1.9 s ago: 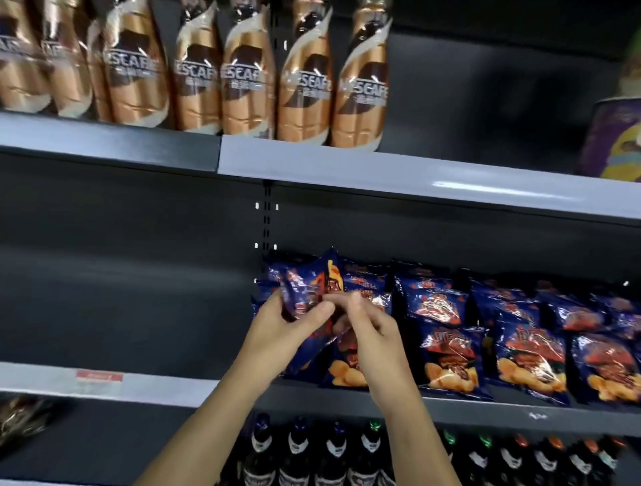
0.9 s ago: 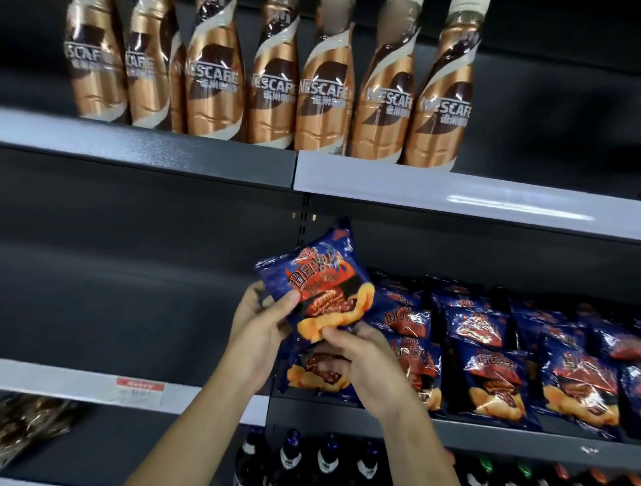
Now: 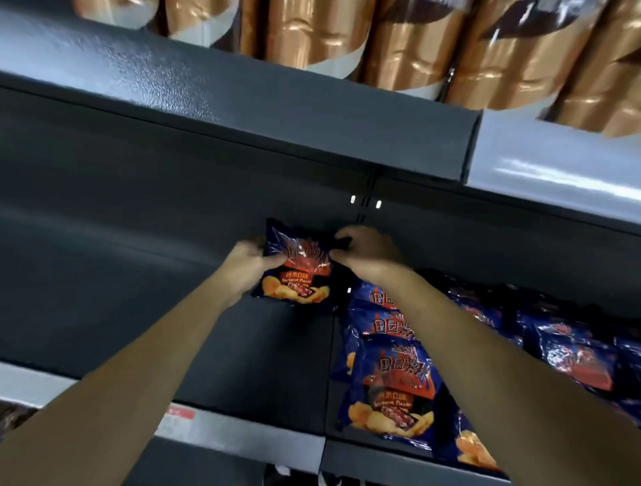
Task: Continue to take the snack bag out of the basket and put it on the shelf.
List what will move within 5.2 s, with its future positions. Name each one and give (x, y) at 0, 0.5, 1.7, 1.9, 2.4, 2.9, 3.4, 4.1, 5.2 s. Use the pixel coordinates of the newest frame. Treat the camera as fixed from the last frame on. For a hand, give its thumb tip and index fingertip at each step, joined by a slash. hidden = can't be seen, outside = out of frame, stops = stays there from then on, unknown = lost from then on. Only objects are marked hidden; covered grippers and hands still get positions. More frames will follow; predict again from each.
blue snack bag: (297, 266) (308, 277) hidden hidden hidden hidden hidden hidden (304, 274)
left hand: (287, 258)/(284, 255) (294, 267)/(287, 260) outside outside outside outside outside outside outside/(605, 366)
right hand: (330, 251)/(334, 234) (349, 259)/(338, 252) outside outside outside outside outside outside outside/(636, 372)

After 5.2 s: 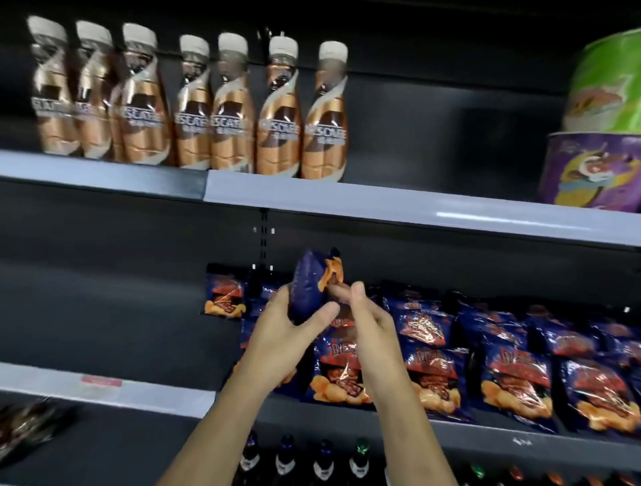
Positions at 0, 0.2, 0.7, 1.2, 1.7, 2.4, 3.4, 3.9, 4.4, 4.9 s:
blue snack bag: (316, 286) (292, 293) (279, 323) (274, 297) (228, 277) (221, 296) (214, 296) stops
left hand: (334, 305)/(323, 288) (294, 293)/(286, 278) (270, 291)/(273, 280) (260, 296)/(255, 283) (214, 284)/(207, 278) (209, 307)/(198, 319) (334, 281)/(330, 294) outside outside outside
right hand: (350, 284)/(325, 285) (350, 279)/(334, 273) (293, 311)/(306, 293) (290, 304)/(305, 289) (251, 269)/(255, 259) (234, 277)/(239, 272) (358, 283)/(350, 285) outside outside outside

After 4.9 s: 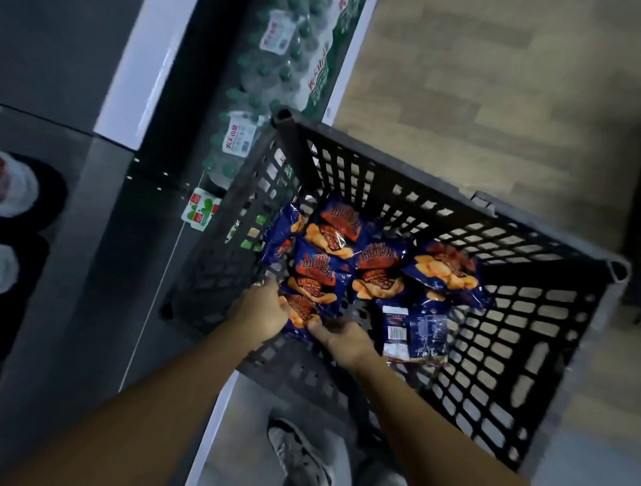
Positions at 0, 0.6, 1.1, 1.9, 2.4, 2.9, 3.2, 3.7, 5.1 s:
blue snack bag: (298, 311) (285, 282) hidden hidden hidden hidden hidden hidden hidden
left hand: (288, 302)/(274, 286) (264, 275)/(251, 286) unknown
right hand: (306, 318)/(317, 333) (314, 324)/(315, 303) unknown

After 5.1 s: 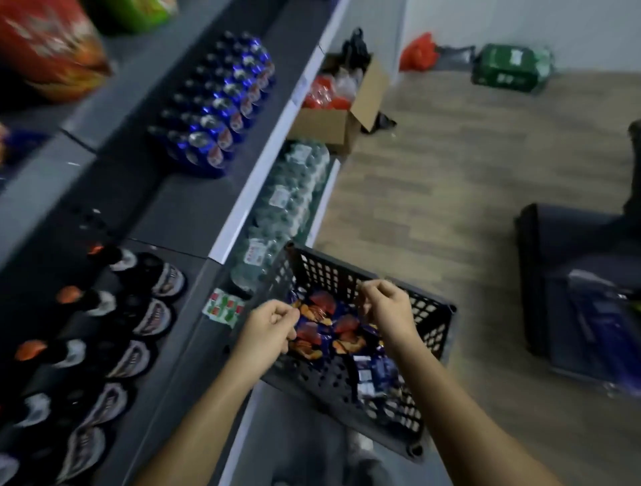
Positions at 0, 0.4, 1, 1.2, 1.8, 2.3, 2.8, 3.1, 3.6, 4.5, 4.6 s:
blue snack bag: (374, 376) (374, 376) (370, 364) (364, 364) (334, 300) (193, 181) hidden hidden hidden hidden hidden
left hand: (295, 311)/(296, 323) (341, 347)/(342, 352) (366, 379)/(364, 376) (362, 369)/(361, 363) (324, 300)/(321, 292) (162, 186)/(162, 177) unknown
right hand: (364, 286)/(358, 296) (389, 351)/(386, 354) (380, 365)/(384, 365) (373, 360)/(373, 365) (345, 287)/(344, 296) (224, 167)/(221, 171) outside unknown

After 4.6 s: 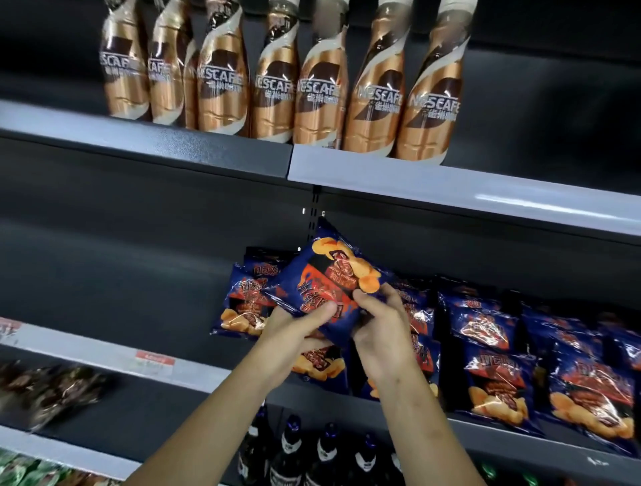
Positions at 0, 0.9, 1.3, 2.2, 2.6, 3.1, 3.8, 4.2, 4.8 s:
blue snack bag: (327, 281) (250, 284) (250, 323) (247, 334) stops
left hand: (335, 308)/(330, 289) (230, 280)/(232, 268) (229, 318)/(233, 304) (395, 318)/(400, 329) outside outside outside outside outside
right hand: (352, 295)/(362, 281) (275, 276)/(282, 295) (278, 304)/(281, 285) (445, 324)/(436, 317) outside outside outside outside outside

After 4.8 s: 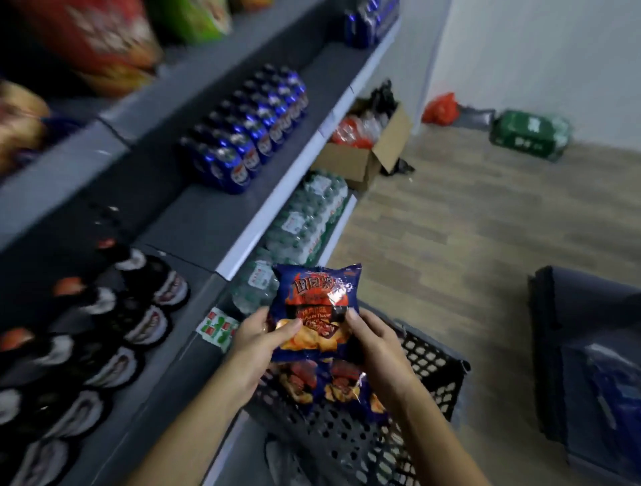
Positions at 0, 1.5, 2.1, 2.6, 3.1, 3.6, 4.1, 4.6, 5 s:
blue snack bag: (377, 403) (377, 403) (377, 403) (377, 403) (377, 403) (377, 403) (377, 403) (377, 403) (393, 389)

